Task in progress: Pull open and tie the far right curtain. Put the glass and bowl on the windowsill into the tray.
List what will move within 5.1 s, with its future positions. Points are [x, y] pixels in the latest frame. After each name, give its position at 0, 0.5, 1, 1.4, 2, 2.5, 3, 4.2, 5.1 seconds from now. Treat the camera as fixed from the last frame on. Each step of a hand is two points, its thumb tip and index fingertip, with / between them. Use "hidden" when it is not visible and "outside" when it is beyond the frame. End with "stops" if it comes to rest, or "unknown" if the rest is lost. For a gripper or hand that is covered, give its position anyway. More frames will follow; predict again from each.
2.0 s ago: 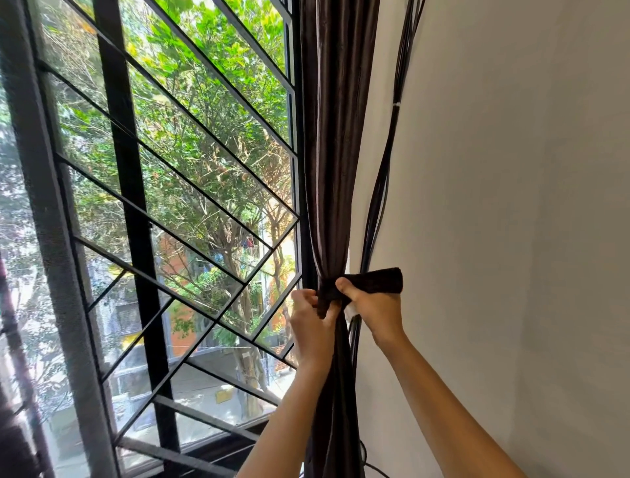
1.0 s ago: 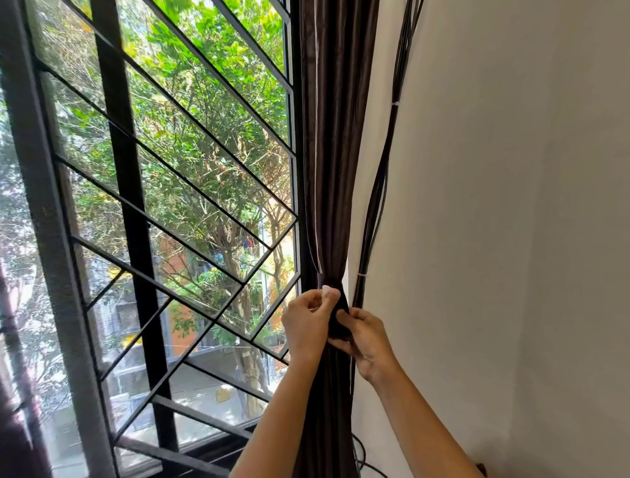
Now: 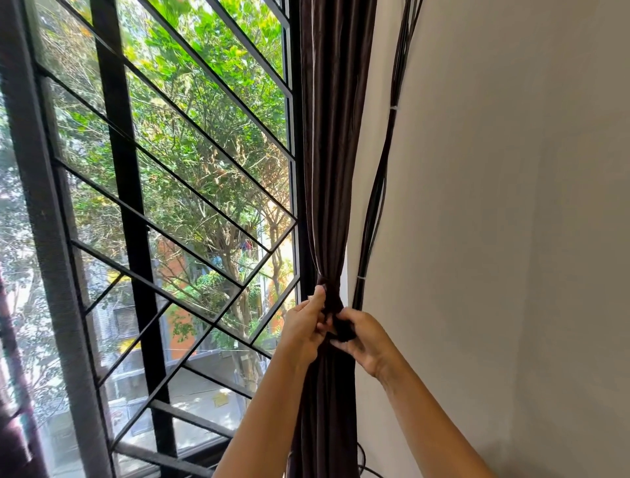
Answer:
dark brown curtain: [331, 227] [328, 228] [324, 228] [325, 230] [324, 228] [336, 232] [333, 230] [330, 229] [343, 308]
dark brown curtain tieback: [336, 307] [331, 298] [324, 295] [324, 298] [330, 302] [343, 290] [340, 288] [333, 294] [345, 287]
left hand: [324, 288]/[330, 304] [329, 298]/[332, 303] [327, 307]/[325, 309] [323, 314]/[322, 317] [332, 281]/[332, 276] [345, 275]/[343, 272] [346, 263]/[345, 260] [344, 264]/[340, 257] [208, 435]/[208, 429]
right hand: [335, 318]/[321, 322] [332, 305]/[325, 318] [323, 283]/[320, 300] [325, 287]/[313, 296] [321, 299]/[313, 296] [337, 306]/[333, 310] [342, 308]/[334, 318] [335, 325]/[332, 333] [254, 472]/[253, 467]

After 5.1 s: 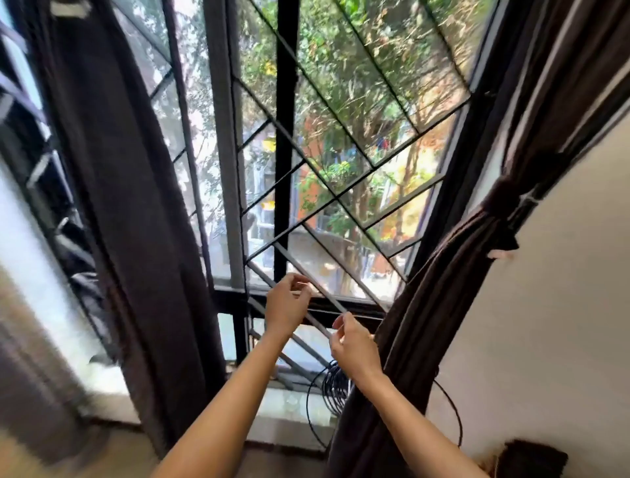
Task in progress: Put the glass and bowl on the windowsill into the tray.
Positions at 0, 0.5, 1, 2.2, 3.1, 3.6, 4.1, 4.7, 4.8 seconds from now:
clear cut-glass cup: hidden hidden hidden [124, 383] [124, 383] [124, 383] [120, 389] [107, 419] [104, 426]
left hand: [308, 286]/[309, 282] [222, 358]/[227, 352] [85, 429]/[91, 423] [32, 374]/[35, 371] [99, 388]/[97, 390] [117, 382]/[113, 383] [111, 394]/[118, 391] [97, 420]/[112, 411] [98, 426]/[113, 417]
right hand: [336, 330]/[336, 327] [256, 388]/[256, 385] [118, 451]/[125, 447] [64, 380]/[66, 378] [105, 388]/[110, 388] [117, 401]/[122, 399] [118, 416]/[123, 416] [117, 430]/[117, 445] [116, 436]/[117, 455]

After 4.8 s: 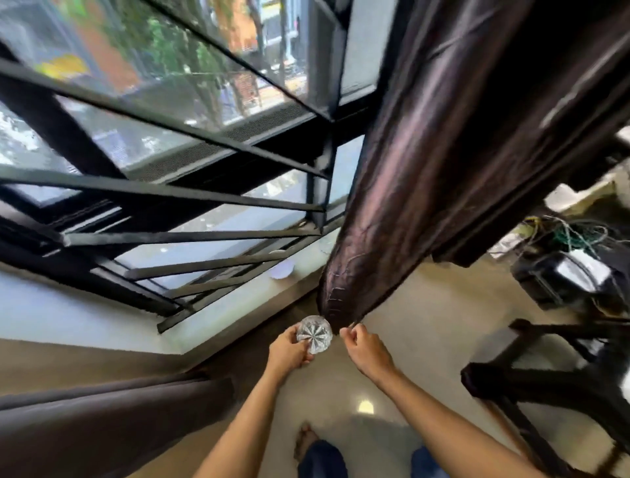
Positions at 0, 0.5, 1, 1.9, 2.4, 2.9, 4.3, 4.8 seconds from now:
clear cut-glass cup: [314, 334] [462, 346] [623, 374] outside outside stops
left hand: [305, 340]/[306, 325] [459, 357]/[463, 346] [620, 377]/[608, 355] outside outside outside [384, 213]/[381, 224] [379, 221]/[374, 221]
right hand: [342, 328]/[351, 337] [476, 343]/[480, 354] outside outside outside outside [416, 226]/[414, 232] [412, 226]/[411, 233]

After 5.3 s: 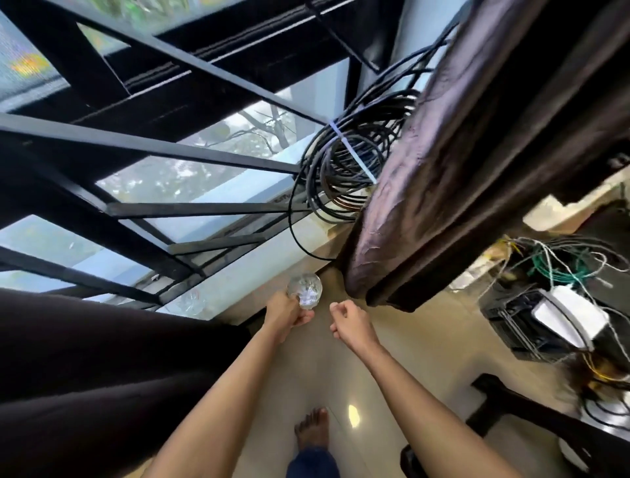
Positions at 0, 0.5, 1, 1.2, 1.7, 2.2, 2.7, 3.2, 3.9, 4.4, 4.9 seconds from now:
clear cut-glass cup: [304, 291] [438, 366] outside outside outside outside stops
left hand: [294, 298]/[303, 297] [418, 359]/[429, 372] outside outside outside outside outside [508, 468]/outside [222, 315]/[218, 296] [151, 332]/[121, 340] [178, 307]/[181, 319]
right hand: [333, 303]/[332, 315] [463, 368]/[446, 387] outside outside outside outside outside [600, 468]/[586, 470] [298, 325]/[299, 346] [229, 338]/[232, 354] [223, 334]/[225, 346]

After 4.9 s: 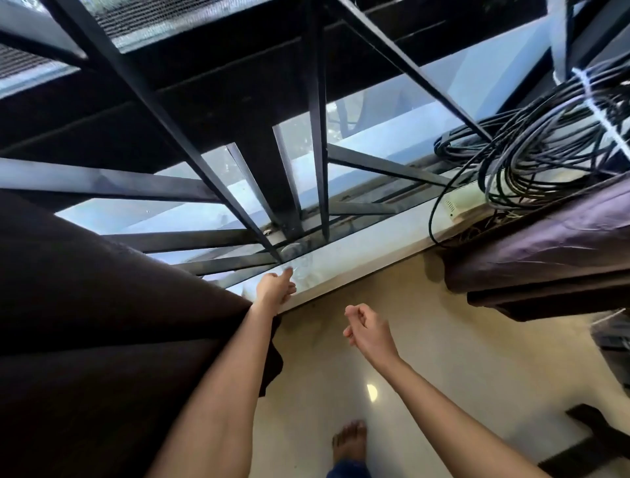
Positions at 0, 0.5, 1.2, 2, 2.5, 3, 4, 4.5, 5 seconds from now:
clear cut-glass cup: [294, 260] [309, 276] [582, 418] outside outside outside outside stops
left hand: [290, 266]/[288, 279] [297, 289]/[302, 290] [535, 407]/[547, 419] outside outside outside outside outside [124, 474]/outside
right hand: [348, 306]/[345, 318] [376, 327]/[372, 338] [611, 435]/[610, 427] outside outside outside outside outside [183, 404]/[192, 362]

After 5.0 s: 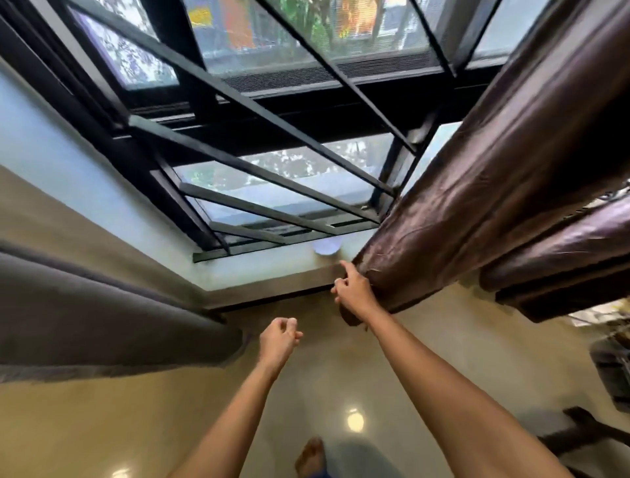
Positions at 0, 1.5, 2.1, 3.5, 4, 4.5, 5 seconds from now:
small white bowl: [328, 245] [329, 256] [336, 335] outside outside outside outside
left hand: [292, 318]/[296, 327] [316, 271]/[318, 270] [315, 349]/[318, 345] outside outside outside outside
right hand: [338, 282]/[338, 263] [354, 279]/[355, 266] [352, 339]/[363, 336] outside outside outside outside

